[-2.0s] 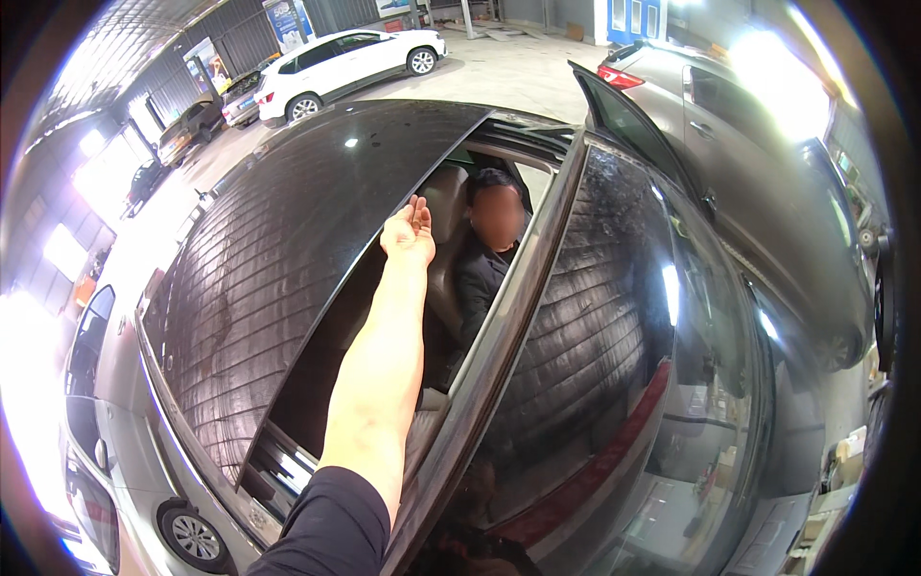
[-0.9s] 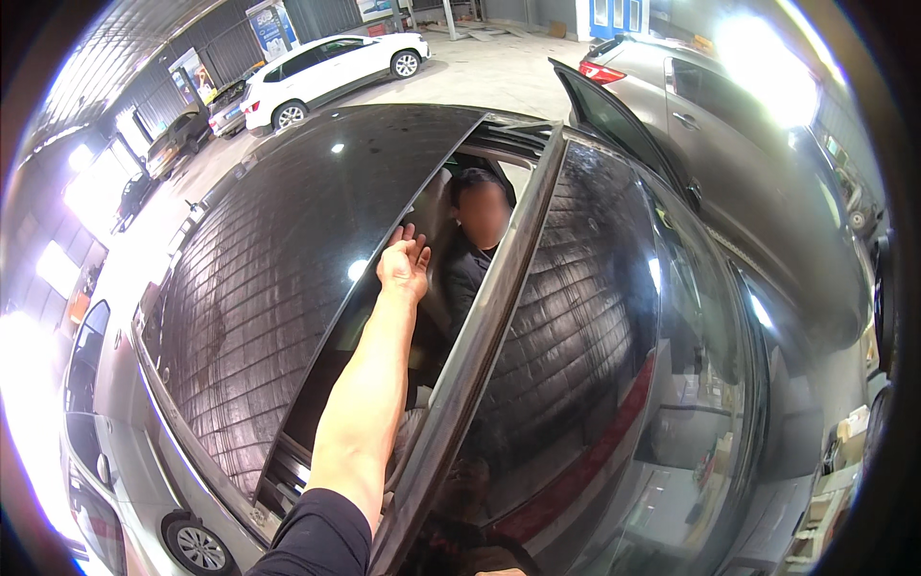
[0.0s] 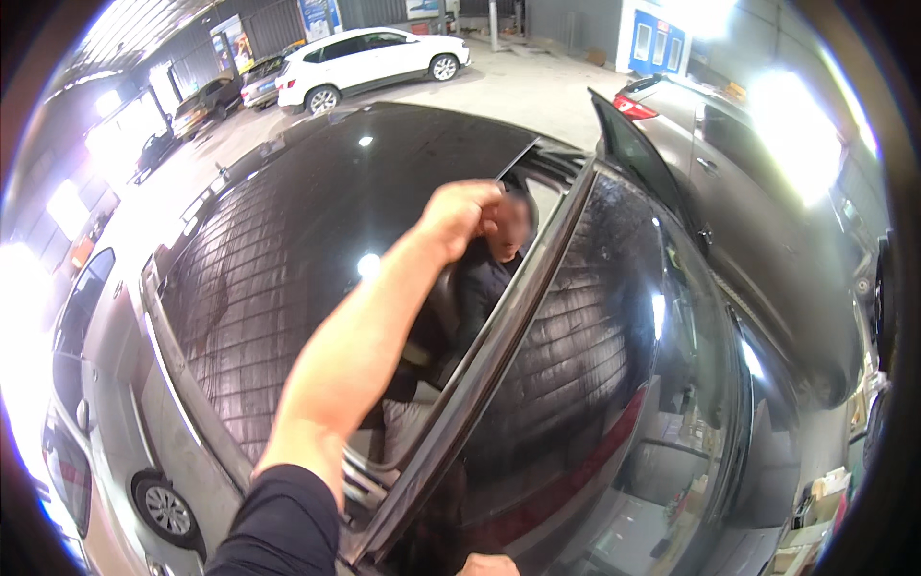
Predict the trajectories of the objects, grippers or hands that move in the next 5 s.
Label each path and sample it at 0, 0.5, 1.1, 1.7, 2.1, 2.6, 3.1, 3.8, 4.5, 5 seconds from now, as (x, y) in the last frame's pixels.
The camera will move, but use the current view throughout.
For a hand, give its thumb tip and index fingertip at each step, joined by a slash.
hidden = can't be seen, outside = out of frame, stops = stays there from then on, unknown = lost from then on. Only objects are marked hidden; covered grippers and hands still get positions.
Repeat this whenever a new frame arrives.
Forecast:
left hand: (493, 188)/(500, 190) (164, 380)/(169, 376) (189, 428)/(197, 430) (194, 414)/(197, 424) stops
right hand: outside (458, 573)/outside (469, 570)/(479, 571) (467, 570)/(478, 572) (465, 570)/(476, 573) (464, 572)/(475, 574) (457, 574)/outside stops

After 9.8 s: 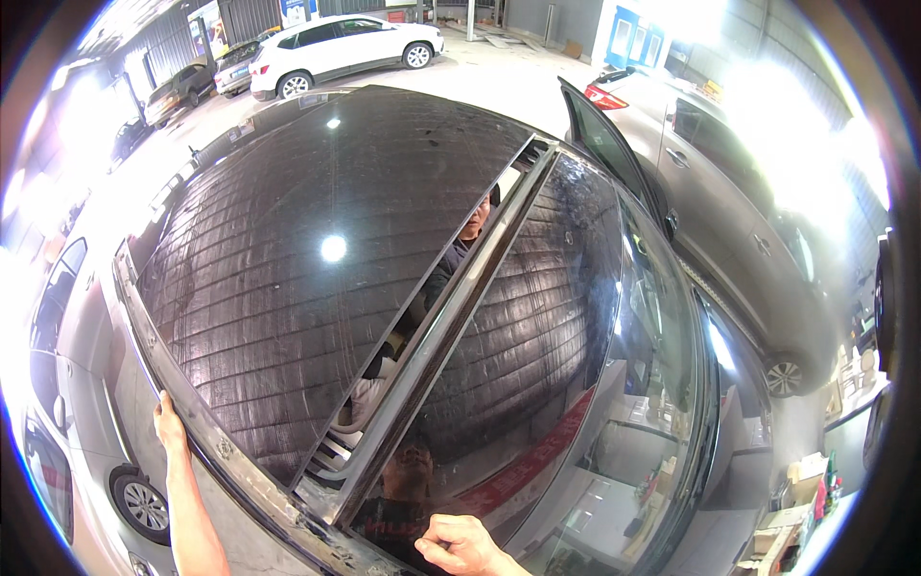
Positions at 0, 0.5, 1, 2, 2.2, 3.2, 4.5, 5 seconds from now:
left hand: (161, 391)/(164, 399) (160, 391)/(163, 399) (160, 390)/(162, 399) (160, 392)/(163, 399) (160, 391)/(164, 398) (166, 394)/(150, 401) (205, 388)/(205, 411) (205, 390)/(203, 415)
right hand: (418, 543)/(431, 547) (417, 544)/(429, 545) (418, 544)/(430, 544) (417, 544)/(429, 545) (417, 545)/(429, 545) (429, 539)/(439, 544) (377, 522)/(412, 524) (375, 525)/(407, 528)

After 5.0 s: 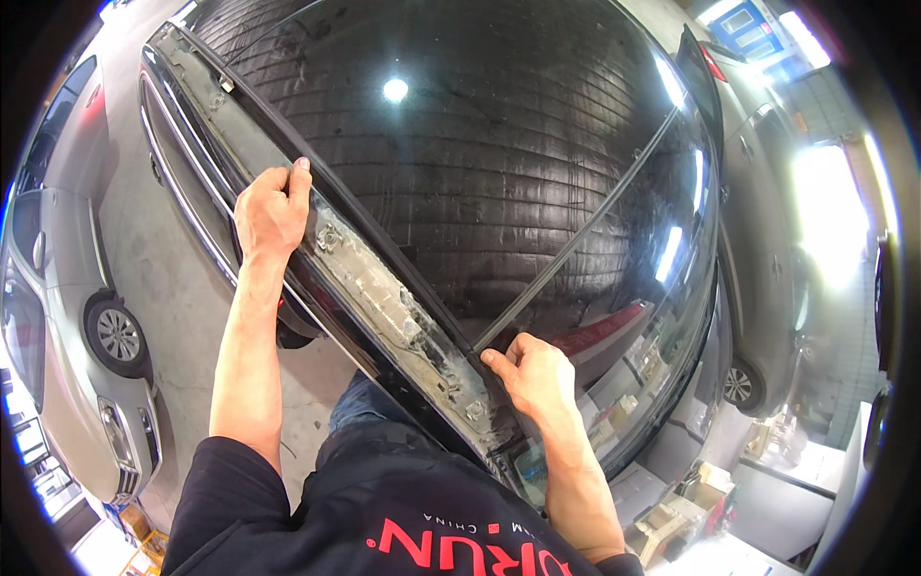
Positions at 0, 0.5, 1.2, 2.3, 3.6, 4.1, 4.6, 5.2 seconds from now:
left hand: (304, 162)/(282, 198) (295, 162)/(276, 195) (293, 161)/(274, 198) (637, 276)/(609, 262) (657, 220)/(624, 235) (575, 360)/(555, 335) (565, 363)/(541, 336) (680, 209)/(656, 199)
right hand: (486, 358)/(515, 366) (490, 347)/(500, 356) (518, 297)/(491, 311) (461, 327)/(467, 330) (445, 354)/(462, 358) (424, 367)/(432, 369) (422, 371)/(437, 375) (431, 390)/(440, 392)

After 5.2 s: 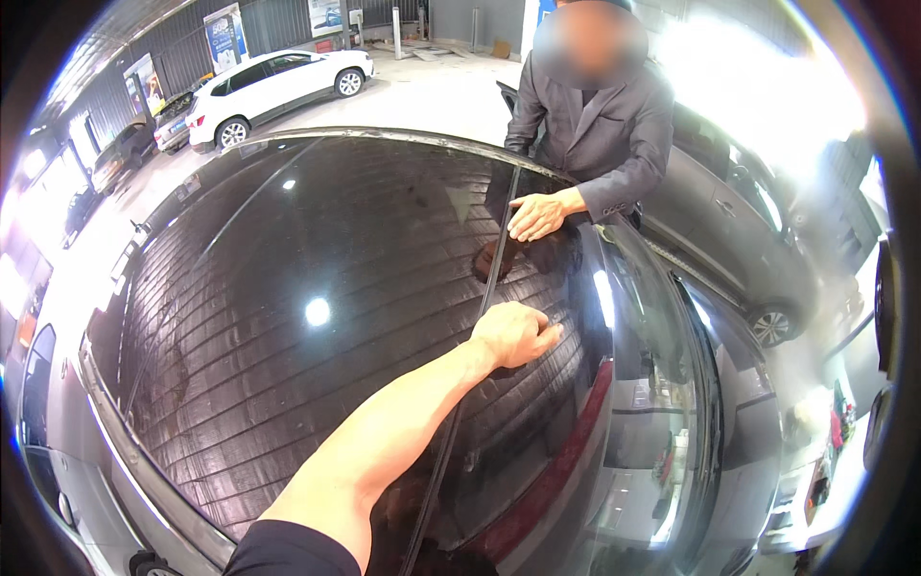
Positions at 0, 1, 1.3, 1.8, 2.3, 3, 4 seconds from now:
left hand: (560, 333)/(533, 338) (526, 275)/(516, 259) (536, 273)/(523, 268) (564, 350)/(543, 346) (543, 478)/(523, 470) (532, 506)/(498, 504) (241, 507)/(246, 519)

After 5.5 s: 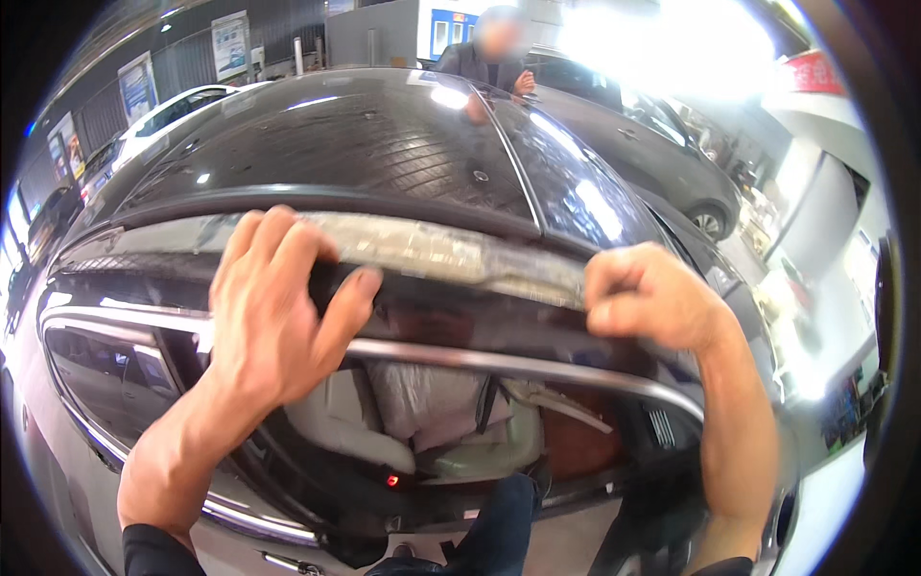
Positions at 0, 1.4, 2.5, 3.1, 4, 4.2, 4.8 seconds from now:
left hand: (359, 275)/(324, 260) (570, 279)/(567, 245) (611, 419)/(651, 341) (623, 410)/(640, 355) (621, 422)/(645, 351) stops
right hand: (591, 319)/(594, 322) (595, 273)/(595, 250) (542, 154)/(544, 149) (518, 132)/(509, 124) stops

